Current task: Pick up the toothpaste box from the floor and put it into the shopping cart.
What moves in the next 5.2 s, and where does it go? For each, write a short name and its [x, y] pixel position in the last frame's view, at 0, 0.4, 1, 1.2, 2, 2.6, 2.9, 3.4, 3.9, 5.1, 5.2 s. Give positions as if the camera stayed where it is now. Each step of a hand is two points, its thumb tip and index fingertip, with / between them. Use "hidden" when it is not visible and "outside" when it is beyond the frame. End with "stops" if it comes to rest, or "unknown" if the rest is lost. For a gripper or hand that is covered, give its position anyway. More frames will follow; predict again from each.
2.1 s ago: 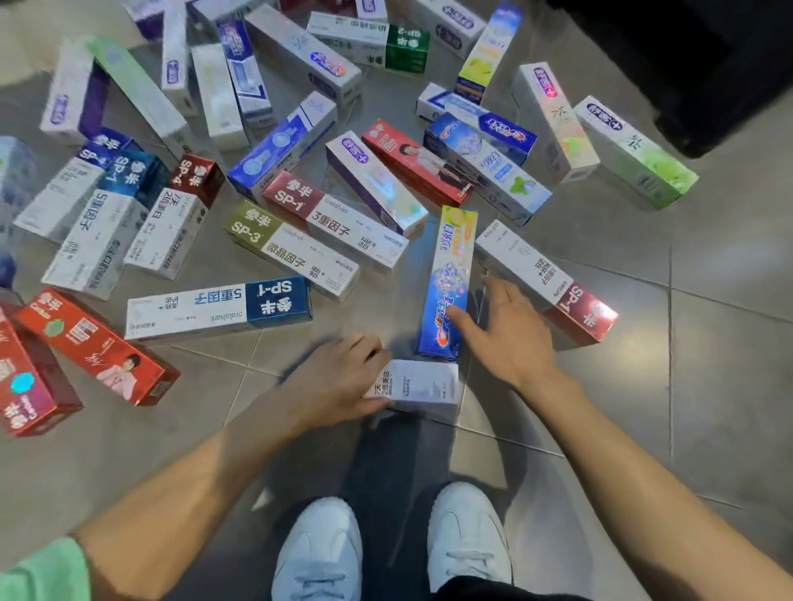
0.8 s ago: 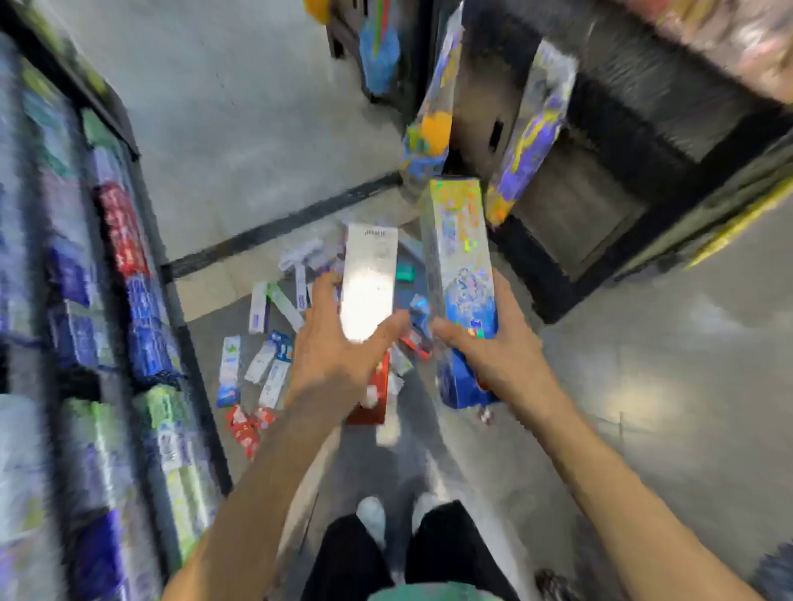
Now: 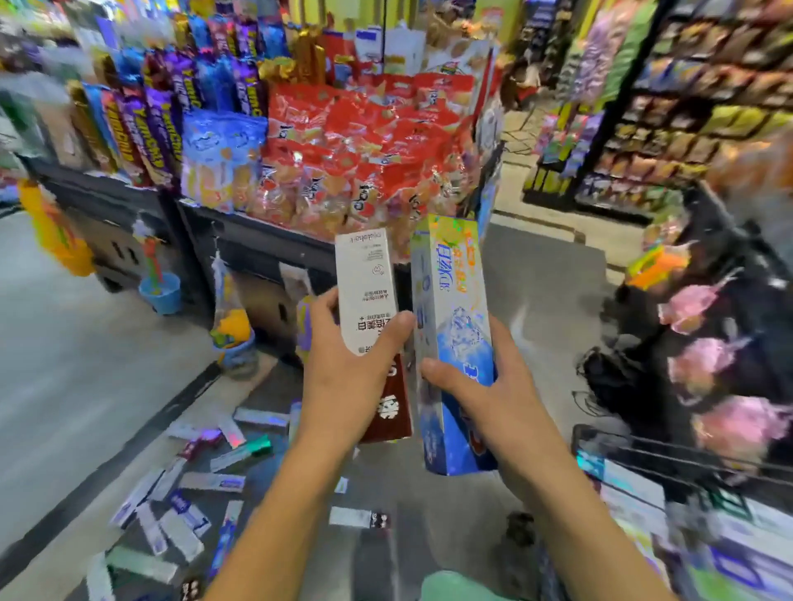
white and maroon SP-4 toothpaste box: [373, 335] [633, 470] outside outside outside [769, 596] outside outside outside hidden hidden
blue and yellow Crest toothpaste box: [454, 344] [712, 545] outside outside outside outside outside outside stops
left hand: [413, 316]/[360, 289] [692, 484]/[628, 411] outside outside outside outside/[755, 573] outside/[785, 578] outside outside [710, 525]/[667, 489] [633, 511]/[590, 479]
right hand: [420, 368]/[451, 310] [684, 564]/[752, 520] outside outside outside outside outside outside outside [765, 531]/[745, 497] [693, 506]/[675, 469]

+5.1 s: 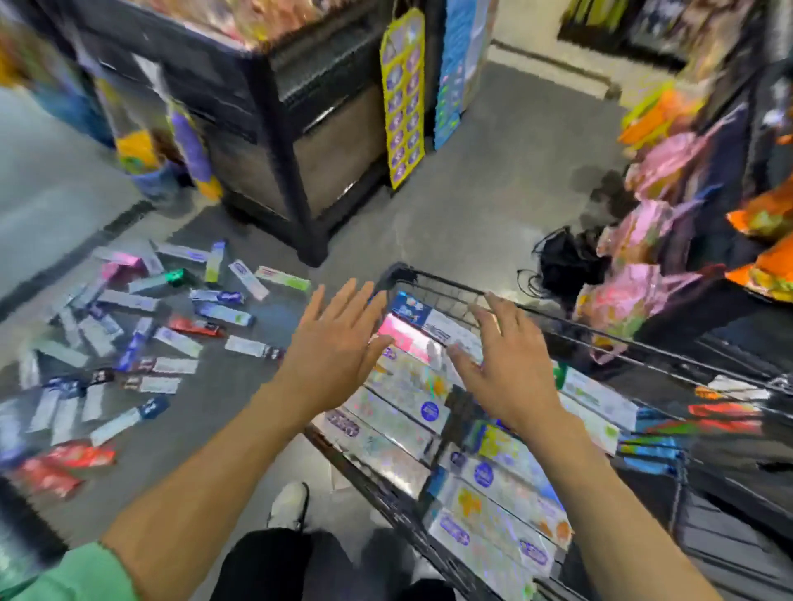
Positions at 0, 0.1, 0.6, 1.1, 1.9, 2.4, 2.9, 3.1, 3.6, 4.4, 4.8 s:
white and red SP-1 toothpaste box: [254, 348] [254, 348] [254, 348] [254, 348] [241, 348] [237, 325] [251, 316] [241, 303] [98, 192] outside outside
blue Crest toothpaste box with mint leaves: [224, 313] [224, 313] [224, 313] [224, 313] [224, 313] [219, 314] [225, 305] [213, 287] [96, 228] outside outside
left hand: [387, 333]/[375, 298] [277, 303]/[266, 273] outside [104, 284]/[103, 270] [202, 340]/[199, 330] [226, 325]/[228, 306] [233, 310]/[228, 296] [217, 287]/[203, 283] [80, 177]/[85, 177] outside outside
right hand: [453, 345]/[475, 317] [359, 306]/[387, 276] [44, 214]/[95, 192] [155, 284]/[178, 267] [241, 356]/[251, 347] [233, 332]/[242, 321] [249, 321]/[259, 313] [237, 308]/[251, 299] [113, 209]/[118, 194] outside outside

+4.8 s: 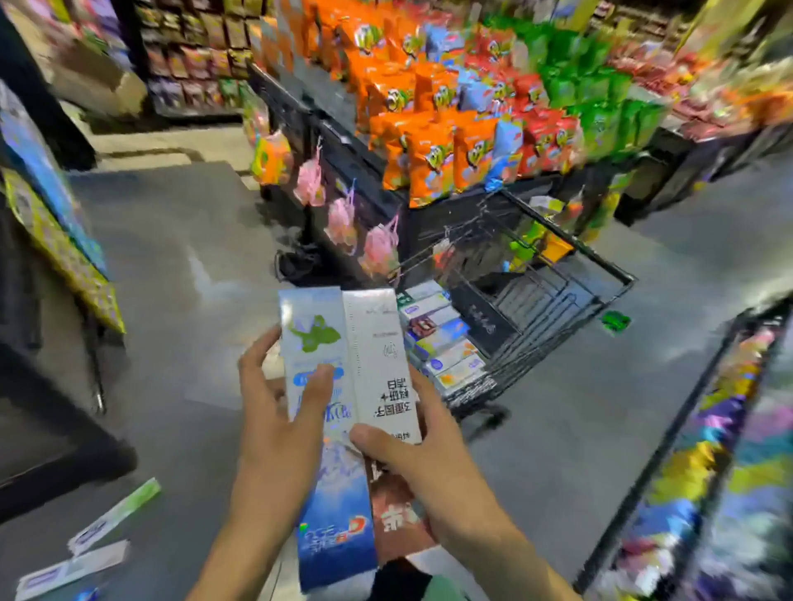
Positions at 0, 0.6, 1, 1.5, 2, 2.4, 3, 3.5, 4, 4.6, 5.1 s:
white and red SP-1 toothpaste box: [387, 415] [629, 346] [594, 305] [500, 294] [459, 351] [453, 349] [457, 349] [457, 349] [457, 349] hidden hidden
blue Crest toothpaste box with mint leaves: [326, 436] [607, 337] [560, 293] [481, 312] [454, 350] [450, 352] [470, 345] [473, 362] [481, 349] hidden hidden
left hand: [327, 369]/[289, 333] [613, 319]/[564, 287] [566, 274]/[514, 266] [466, 295]/[439, 311] [440, 340]/[430, 353] [437, 340]/[422, 355] [481, 351]/[456, 336] [475, 376]/[465, 348] [444, 338]/[418, 337] [277, 556]/outside outside
right hand: [353, 444]/[377, 373] [608, 350]/[608, 321] [582, 319]/[578, 293] [517, 310]/[499, 291] [468, 360]/[450, 346] [464, 357]/[448, 341] [460, 318]/[451, 313] [462, 323]/[452, 319] [457, 312]/[448, 306] [321, 410]/[295, 391] [91, 494]/[71, 460]

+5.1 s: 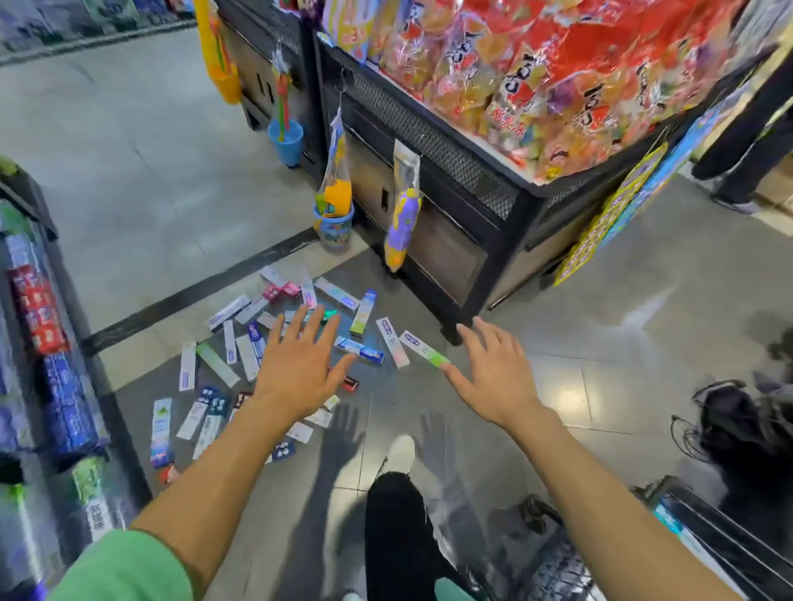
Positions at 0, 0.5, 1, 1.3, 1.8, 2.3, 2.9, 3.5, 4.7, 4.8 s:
white and green tea toothpaste box: [425, 351] [425, 351] [425, 351] [425, 351] [422, 350] [435, 356] [456, 318] [576, 183] hidden hidden
white and pink peach tea toothpaste box: [393, 342] [393, 342] [393, 342] [393, 342] [393, 342] [394, 343] [417, 304] [485, 167] outside hidden
left hand: [351, 348]/[333, 311] [393, 273]/[380, 257] [392, 333]/[390, 314] [391, 343]/[391, 325] [388, 351]/[395, 332] [394, 351]/[403, 339] [431, 303]/[420, 296] [523, 126]/[496, 127] unknown
right hand: [446, 360]/[464, 329] [455, 282]/[473, 274] [418, 341]/[434, 328] [417, 352]/[431, 341] [418, 359]/[431, 351] [429, 359]/[441, 356] [448, 321]/[462, 317] [550, 197]/[587, 179] unknown

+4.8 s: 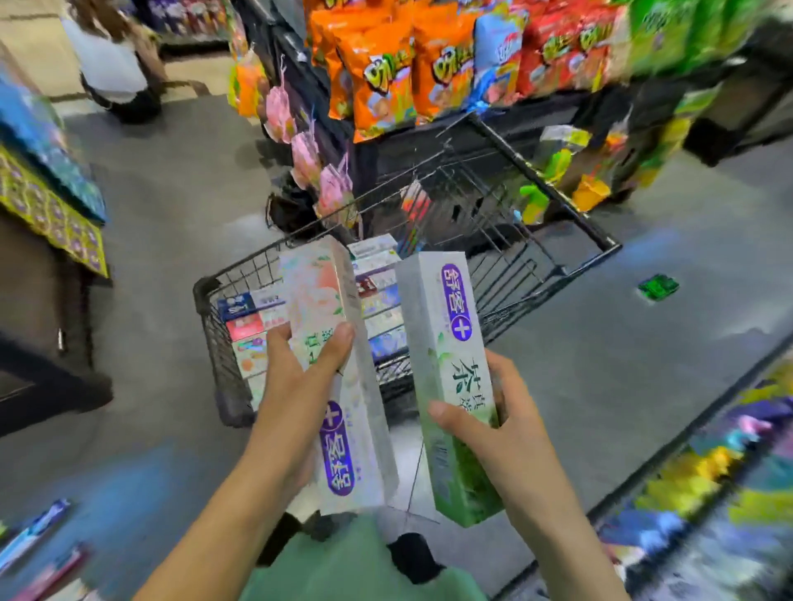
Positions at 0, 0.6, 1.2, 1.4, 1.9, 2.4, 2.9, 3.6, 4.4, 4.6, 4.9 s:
white and green tea toothpaste box: [452, 384] [462, 269] [424, 300] [420, 334] [410, 359] [413, 349] [413, 349] [413, 349] [413, 349] hidden hidden
white and pink peach tea toothpaste box: [337, 374] [368, 275] [374, 320] [369, 339] [365, 351] [375, 313] [381, 254] [371, 234] [361, 242] [361, 242] hidden
left hand: [357, 321]/[319, 311] [367, 247]/[343, 252] [351, 311]/[343, 330] [345, 334]/[339, 352] [348, 348]/[343, 365] [375, 300]/[348, 324] [394, 271]/[374, 248] [371, 246]/[369, 227] [199, 404]/[126, 406] outside unknown
right hand: [433, 417]/[455, 360] [459, 296]/[465, 259] [440, 299]/[417, 286] [434, 335]/[409, 328] [432, 358]/[405, 354] [421, 317]/[409, 312] [433, 233]/[428, 220] [437, 235]/[433, 221] [258, 333]/[234, 305] [107, 530]/[61, 480] outside

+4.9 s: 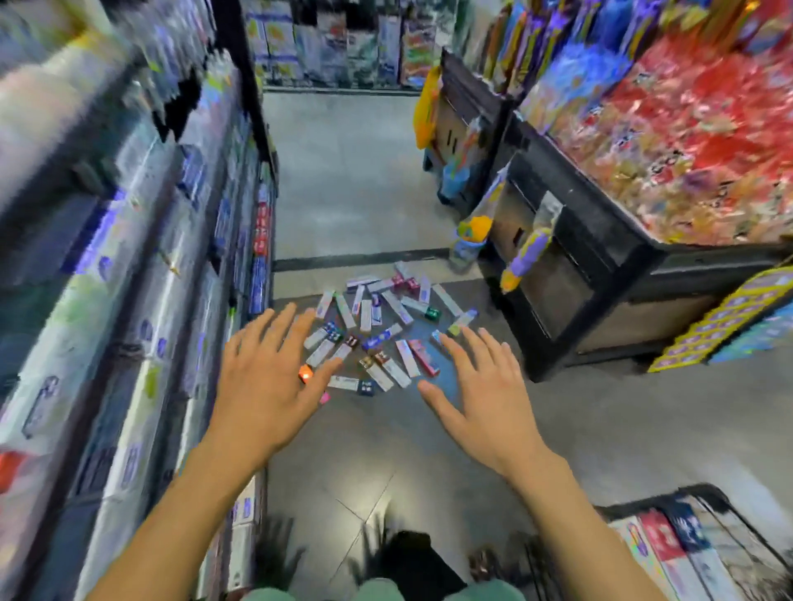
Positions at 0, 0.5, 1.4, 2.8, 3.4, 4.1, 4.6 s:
red toothpaste box with a portrait: [291, 383] [291, 383] [291, 383] [304, 273] [339, 66] [502, 130] [751, 422]
white and teal SP-1 toothpaste box: [349, 384] [349, 384] [349, 384] [344, 285] [392, 96] [500, 208] outside
left hand: [333, 360]/[307, 320] [268, 245]/[241, 228] [296, 368]/[282, 363] [315, 267]/[298, 263] [356, 59]/[334, 42] [510, 130]/[523, 118] [728, 453]/[780, 411]
right hand: [424, 380]/[443, 345] [325, 236]/[335, 221] [328, 369]/[335, 357] [334, 276]/[340, 275] [378, 71]/[392, 69] [490, 168]/[549, 182] [662, 538]/outside

